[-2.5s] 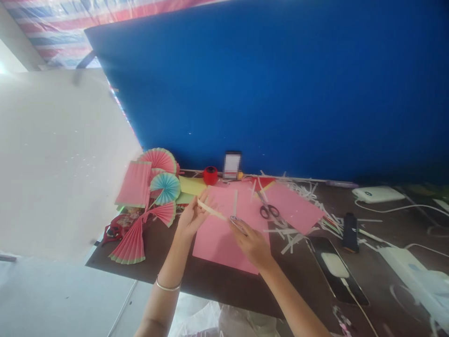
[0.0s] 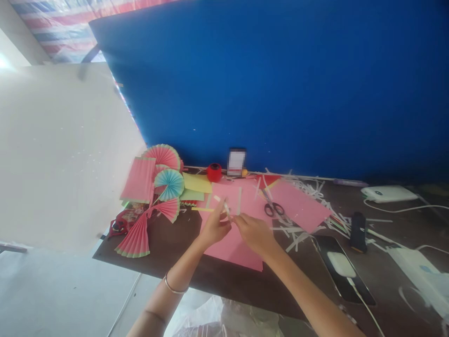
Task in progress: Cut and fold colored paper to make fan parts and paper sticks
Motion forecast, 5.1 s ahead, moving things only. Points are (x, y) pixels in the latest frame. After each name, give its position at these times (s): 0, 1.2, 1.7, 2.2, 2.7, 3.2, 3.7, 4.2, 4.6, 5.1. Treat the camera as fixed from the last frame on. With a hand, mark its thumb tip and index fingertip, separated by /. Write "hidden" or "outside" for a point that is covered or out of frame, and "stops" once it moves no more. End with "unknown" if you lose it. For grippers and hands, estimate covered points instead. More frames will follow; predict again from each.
pale yellow paper strip: (224, 205) (228, 216) (229, 218) (227, 220) (226, 221) (225, 223) (223, 223) (229, 206) (236, 204) (241, 205)
left hand: (232, 226)/(226, 196) (231, 227)/(230, 200) (228, 232)/(233, 204) (224, 234)/(233, 209) (221, 234)/(232, 211) (218, 237)/(230, 213) (218, 239)/(229, 213) (226, 217)/(221, 194) (229, 210)/(229, 192) (238, 202)/(241, 197)
right hand: (241, 221)/(235, 221) (240, 211)/(235, 216) (241, 210)/(234, 216) (240, 210)/(233, 216) (240, 210)/(237, 217) (243, 209)/(243, 216) (240, 205)/(241, 211) (248, 212)/(241, 212) (259, 218)/(248, 213) (259, 219)/(251, 213)

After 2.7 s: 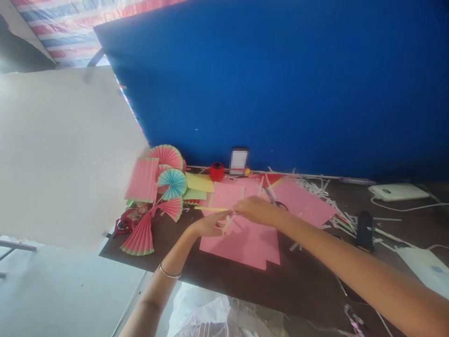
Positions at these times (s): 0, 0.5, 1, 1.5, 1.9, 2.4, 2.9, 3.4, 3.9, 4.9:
pale yellow paper strip: (229, 220) (227, 221) (226, 222) (232, 205) (239, 203) (244, 204) (244, 202) (244, 201) stops
left hand: (224, 233)/(235, 210) (221, 235)/(233, 211) (221, 237)/(231, 212) (228, 215)/(223, 193) (232, 209)/(231, 190) (241, 200)/(244, 196) (241, 194)/(242, 191) (239, 191)/(240, 189) (238, 191)/(240, 191) (242, 196)/(239, 190)
right hand: (243, 209)/(240, 215) (246, 207)/(246, 214) (243, 204)/(244, 210) (251, 210)/(243, 211) (262, 217)/(250, 211) (263, 218)/(254, 212) (261, 219)/(253, 209) (260, 219)/(252, 208) (261, 220)/(251, 208) (259, 221)/(248, 210)

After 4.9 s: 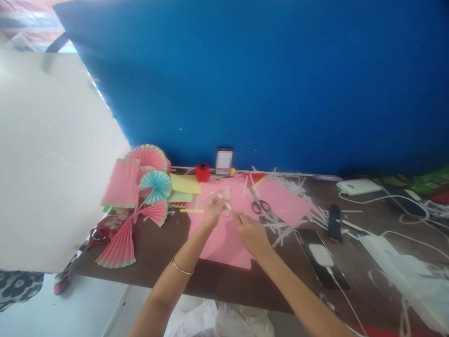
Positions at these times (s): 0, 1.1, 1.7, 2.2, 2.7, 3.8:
pale yellow paper strip: (226, 204) (221, 200) (231, 212) (213, 211) (210, 217) (213, 205)
curled white tape backing strip: hidden hidden hidden (248, 217) (248, 227) (279, 210)
left hand: (227, 197)/(224, 190) (217, 195)/(200, 182) (234, 215)/(237, 220) (218, 199)/(219, 201) (214, 200)/(216, 200) (203, 196)/(202, 197)
right hand: (243, 221)/(233, 210) (239, 213)/(237, 213) (244, 216)/(239, 217) (264, 212)/(262, 208) (272, 214)/(261, 217) (223, 212)/(223, 215)

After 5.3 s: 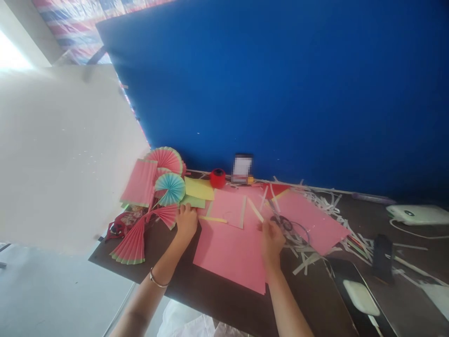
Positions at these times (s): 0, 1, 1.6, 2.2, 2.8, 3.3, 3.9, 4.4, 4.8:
red pleated paper with green edges: hidden (207, 212) (223, 228) (222, 228) (223, 228) (215, 228) (203, 228) stops
left hand: (195, 212)/(194, 212) (205, 226)/(208, 225) (211, 223)/(211, 225) (211, 223)/(212, 227) (211, 223)/(211, 226) (196, 221)/(197, 223) (184, 227)/(186, 221) (192, 230)/(198, 219) (199, 235)/(202, 220)
right hand: (265, 221)/(261, 223) (250, 208)/(244, 205) (234, 228)/(234, 230) (233, 228)/(232, 233) (233, 228)/(232, 231) (237, 229)/(235, 232) (224, 224)/(221, 227) (228, 226)/(223, 226) (242, 221)/(239, 223)

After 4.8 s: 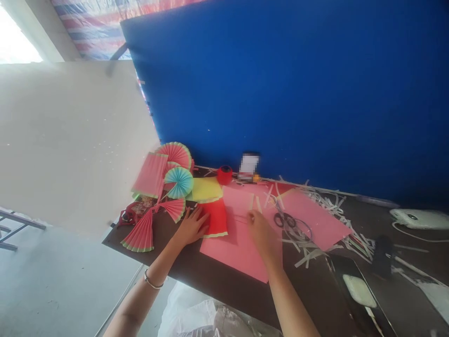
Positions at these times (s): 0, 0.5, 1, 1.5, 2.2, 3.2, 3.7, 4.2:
yellow paper strip: (225, 214) (225, 214) (254, 216) (248, 221) (247, 222) (245, 226) (246, 229) (247, 229)
red pleated paper with green edges: (213, 218) (232, 223) stops
left hand: (206, 226)/(209, 213) (225, 229)/(231, 219) (240, 215)/(239, 213) (231, 212)/(230, 214) (230, 216)/(227, 215) (242, 228)/(242, 228) (241, 232)/(245, 233) (245, 232)/(245, 232)
right hand: (248, 216)/(245, 217) (277, 215)/(275, 216) (271, 224)/(270, 224) (268, 226)/(266, 225) (267, 230)/(267, 228) (250, 229)/(245, 227) (251, 231)/(246, 230) (253, 232)/(248, 231)

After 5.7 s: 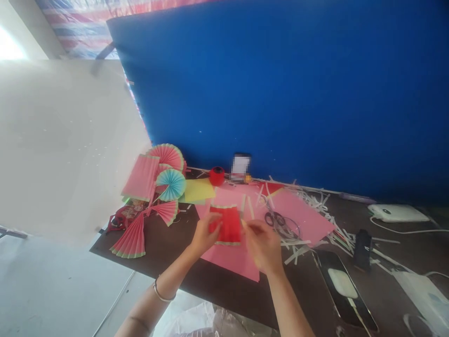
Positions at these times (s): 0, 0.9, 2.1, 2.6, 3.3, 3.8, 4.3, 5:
yellow paper strip: (243, 223) (213, 209) stops
left hand: (224, 224)/(225, 218) (211, 213)/(211, 205) (213, 210)/(216, 207) (213, 209)/(216, 207) (211, 206)/(212, 208) (216, 209)/(215, 205) stops
right hand: (246, 224)/(244, 224) (216, 210)/(219, 210) (212, 205)/(214, 209) (212, 205)/(213, 209) (215, 208)/(217, 211) stops

